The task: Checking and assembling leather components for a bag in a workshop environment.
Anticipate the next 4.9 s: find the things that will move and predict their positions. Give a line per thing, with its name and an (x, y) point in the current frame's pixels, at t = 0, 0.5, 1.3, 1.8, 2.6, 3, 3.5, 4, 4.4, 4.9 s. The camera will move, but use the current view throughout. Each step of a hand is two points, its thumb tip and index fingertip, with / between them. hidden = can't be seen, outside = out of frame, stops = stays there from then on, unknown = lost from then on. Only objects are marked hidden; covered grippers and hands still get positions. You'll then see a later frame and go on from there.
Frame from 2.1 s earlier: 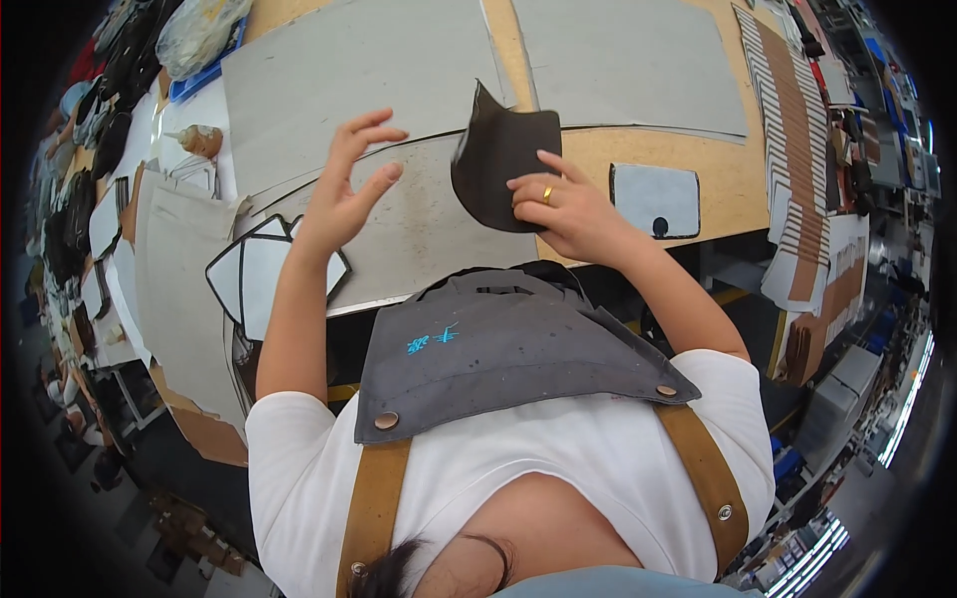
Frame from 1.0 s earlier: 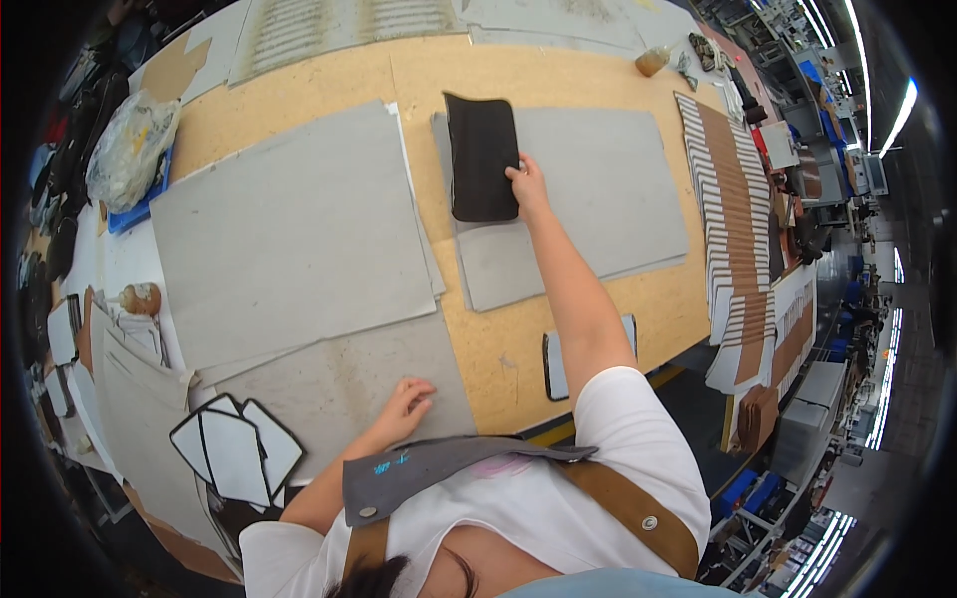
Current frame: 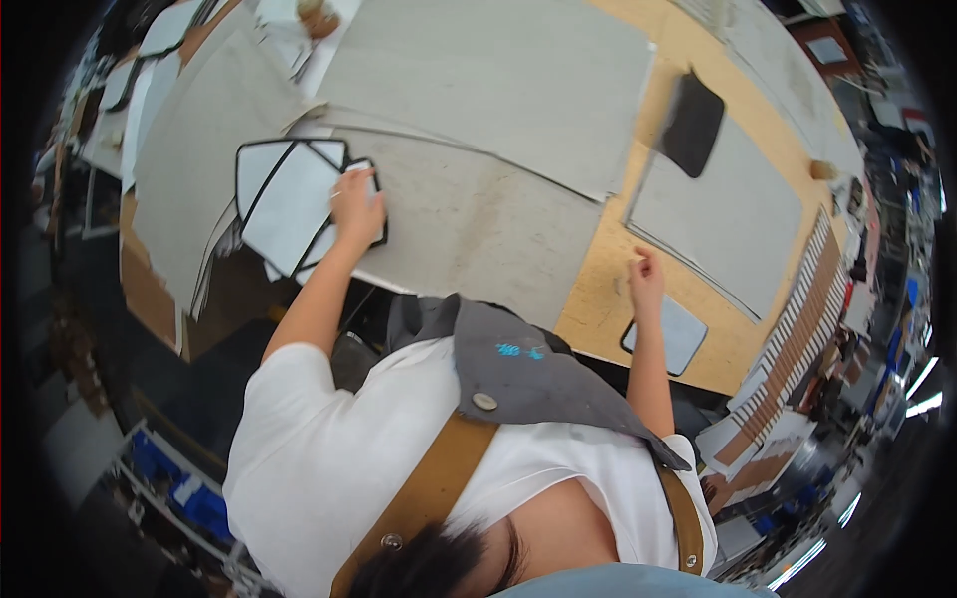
white-backed leather panel with black border: (290, 208) (291, 212) (414, 235) (497, 246) (502, 248) (458, 320) stops
black leather panel with a dot on its white backing: (673, 333) (673, 333) (673, 333) (673, 333) (616, 284) (511, 274) (507, 262) stops
left hand: (371, 200)/(363, 178) (280, 204)/(258, 182) (396, 234)/(399, 204) (453, 263)/(469, 241) (513, 292)/(523, 248) (481, 249)/(482, 252) (450, 230)/(446, 214) (451, 233)/(456, 217) (454, 234)/(460, 216) (446, 230)/(450, 216)
right hand: (630, 259)/(633, 247) (564, 266)/(564, 256) (487, 251)/(491, 224) (604, 313)/(612, 305) (644, 293)/(647, 274) (561, 290)/(564, 277) (540, 235)/(540, 237) (541, 239)/(541, 242) stops

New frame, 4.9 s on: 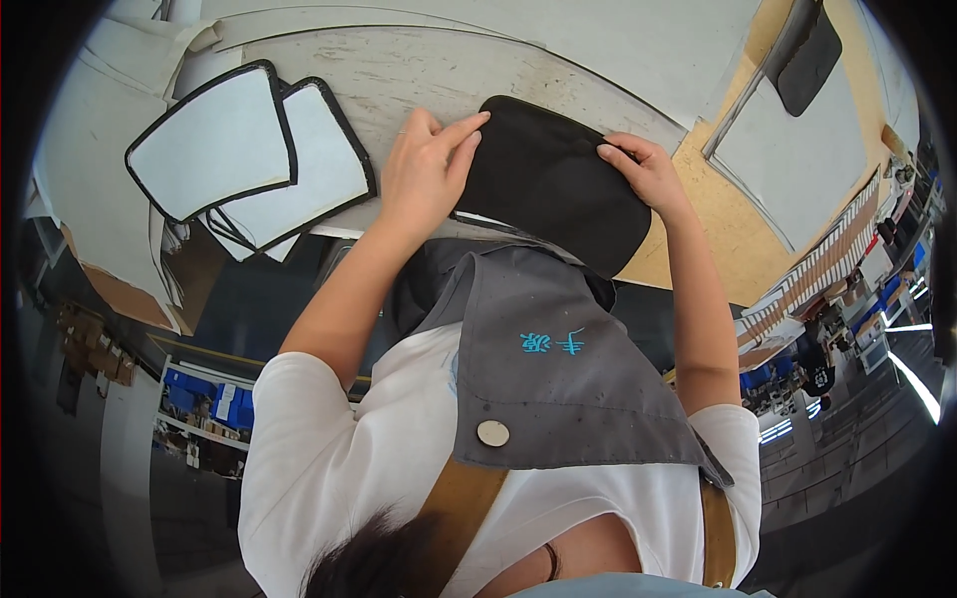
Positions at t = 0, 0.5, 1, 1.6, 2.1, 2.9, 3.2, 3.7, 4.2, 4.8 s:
black leather panel with a dot on its white backing: (553, 181) (548, 182) (549, 185) (546, 182) (541, 182) (544, 182) (545, 179) (538, 176) (531, 172) (538, 177)
left hand: (470, 140)/(475, 117) (328, 72)/(305, 64) (487, 166)/(509, 136) (486, 156)/(519, 122) (497, 144)/(530, 114) (529, 163)/(553, 140) (533, 163)/(565, 137) (539, 163)/(578, 138) (563, 190)/(601, 163) (570, 183)/(600, 163)
right hand: (600, 151)/(597, 147) (596, 152)/(594, 148) (594, 153)/(592, 150) (592, 150)/(589, 147) (588, 148)/(584, 145) (602, 205)/(600, 189) (616, 183)/(610, 172) (609, 177)/(603, 168) (607, 173)/(606, 162) (618, 192)/(612, 202)

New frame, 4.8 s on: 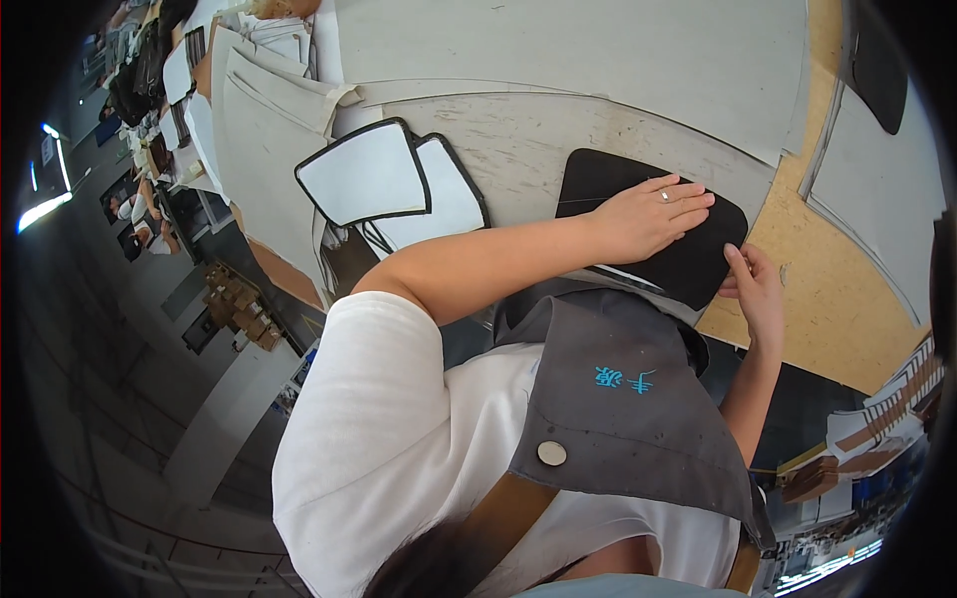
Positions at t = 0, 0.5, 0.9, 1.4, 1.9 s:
right hand: (726, 247)/(723, 257) (719, 240)/(718, 238) (724, 232)/(715, 236) (720, 230)/(710, 236) (718, 223)/(709, 235)

